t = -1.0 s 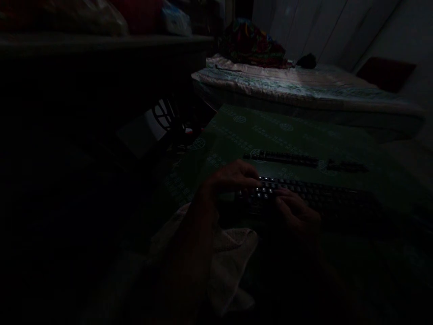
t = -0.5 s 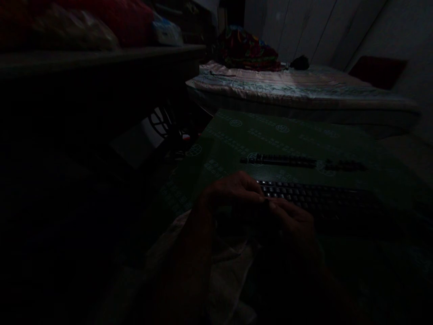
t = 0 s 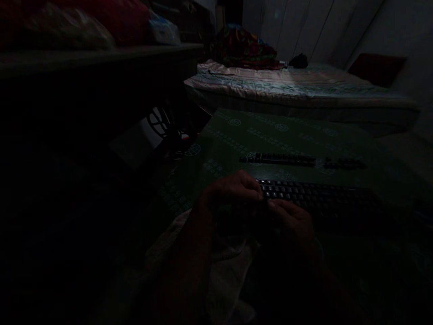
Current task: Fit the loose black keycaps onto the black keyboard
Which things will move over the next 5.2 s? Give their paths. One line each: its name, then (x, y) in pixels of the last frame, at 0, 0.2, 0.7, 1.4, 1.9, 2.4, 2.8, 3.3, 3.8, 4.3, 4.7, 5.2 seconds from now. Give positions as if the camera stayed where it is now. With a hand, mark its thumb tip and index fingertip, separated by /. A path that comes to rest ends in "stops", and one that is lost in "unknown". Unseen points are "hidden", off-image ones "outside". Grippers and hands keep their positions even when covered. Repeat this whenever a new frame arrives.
black keycap: (266, 200) (266, 200) (269, 197) (270, 195) (255, 190) (252, 192) (251, 193) (252, 194) stops
left hand: (264, 201)/(261, 205) (264, 200)/(262, 204) (269, 199)/(266, 204) (271, 196)/(269, 198) (257, 178)/(255, 180) stops
right hand: (266, 202)/(264, 210) (268, 203)/(266, 210) (269, 205)/(265, 202) (274, 200)/(273, 195) (259, 210)/(250, 204) (255, 210)/(250, 209) (255, 211)/(251, 211) (256, 210)/(251, 207) (255, 212)/(250, 207) (257, 211)/(251, 207) (257, 212)/(251, 208) (254, 214)/(249, 208)

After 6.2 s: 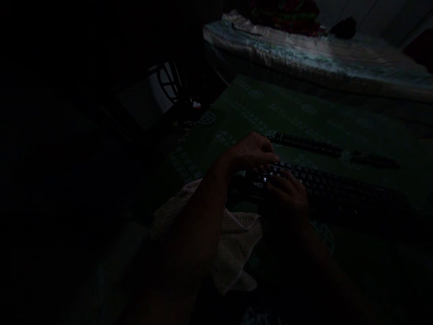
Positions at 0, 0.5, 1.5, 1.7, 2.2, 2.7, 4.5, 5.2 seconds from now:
black keycap: hidden hidden hidden (282, 130) (282, 130) (282, 130) (282, 130) (273, 133)
left hand: (279, 161)/(276, 162) (278, 161)/(275, 162) (270, 158)/(267, 160) (265, 156)/(261, 159) (255, 155)/(250, 154) (259, 164)/(253, 159) (261, 171)/(255, 159) (259, 171)/(253, 161)
right hand: (267, 193)/(263, 186) (265, 201)/(262, 191) (282, 195)/(280, 188) (279, 198)/(277, 191) (279, 202)/(278, 194) (283, 204)/(278, 195) (287, 134)/(283, 136) (280, 135)/(277, 137)

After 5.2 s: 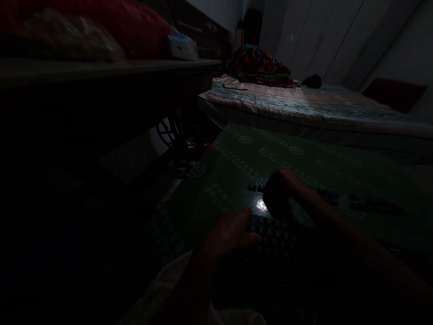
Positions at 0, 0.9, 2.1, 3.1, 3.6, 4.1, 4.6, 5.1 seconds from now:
black keycap: (269, 183) hidden (272, 240) hidden hidden hidden hidden hidden
left hand: (257, 239)/(251, 221) (258, 236)/(254, 221) (262, 236)/(257, 226) (261, 235)/(257, 225) (261, 235)/(258, 222) (265, 242)/(259, 209) (270, 257)/(266, 210) (268, 256)/(266, 213)

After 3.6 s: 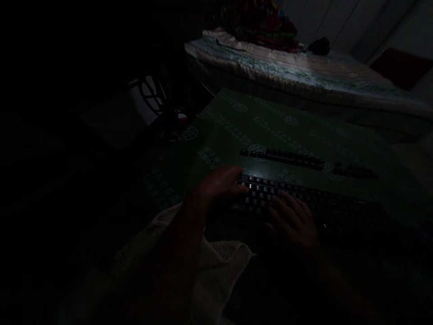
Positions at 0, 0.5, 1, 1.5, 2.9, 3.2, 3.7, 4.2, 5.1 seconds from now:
black keycap: (269, 150) (269, 150) (269, 150) (269, 150) (265, 148) (264, 148) (265, 148) (272, 191) (266, 193)
left hand: (246, 190)/(244, 181) (249, 196)/(245, 170) (253, 208)/(252, 172) (251, 208)/(252, 175) (250, 213)/(251, 177) (251, 212)/(252, 177) (253, 211)/(253, 179) (255, 209)/(255, 181) (257, 207)/(256, 182)
right hand: (266, 223)/(267, 213) (278, 222)/(274, 215) (282, 222)/(277, 213) (287, 211)/(282, 203) (271, 147)/(270, 151) (270, 147)/(269, 151) (269, 147)/(267, 148) (276, 210)/(271, 205) (271, 218)/(264, 211)

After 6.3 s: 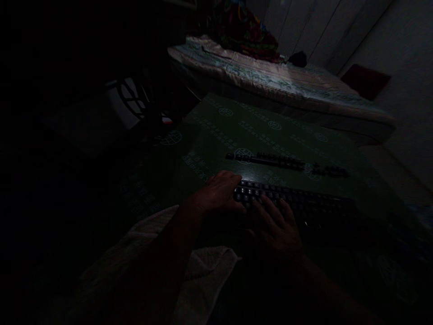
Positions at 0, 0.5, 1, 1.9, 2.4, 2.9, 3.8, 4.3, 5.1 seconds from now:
black keycap: (259, 155) (259, 155) (259, 155) (259, 155) (259, 155) (258, 155) (255, 154) (260, 149) (260, 194)
left hand: (242, 209)/(242, 186) (248, 213)/(246, 185) (250, 215)/(246, 184) (245, 215)/(244, 184) (244, 217)/(243, 182) (246, 216)/(245, 183) (246, 219)/(244, 182) (249, 215)/(247, 184) (250, 214)/(247, 181)
right hand: (249, 229)/(248, 218) (273, 226)/(272, 218) (273, 226)/(269, 217) (281, 182)/(275, 179) (263, 153)/(259, 153) unknown

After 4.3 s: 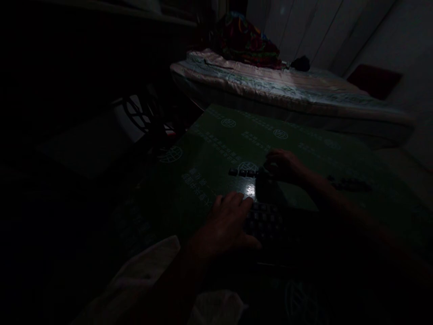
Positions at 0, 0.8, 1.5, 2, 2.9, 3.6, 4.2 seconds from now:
black keycap: (267, 164) (270, 221) (271, 225) (270, 226) hidden hidden hidden
left hand: (259, 246)/(255, 206) (260, 245)/(255, 203) (260, 245)/(256, 205) (260, 244)/(256, 206) (260, 243)/(256, 206) (261, 244)/(257, 207) (268, 246)/(262, 207)
right hand: (268, 170)/(265, 171) (277, 252)/(268, 245) (278, 258)/(269, 248) (275, 254)/(267, 244) (271, 264)/(263, 252) (285, 268)/(283, 255) (297, 269)/(293, 257)

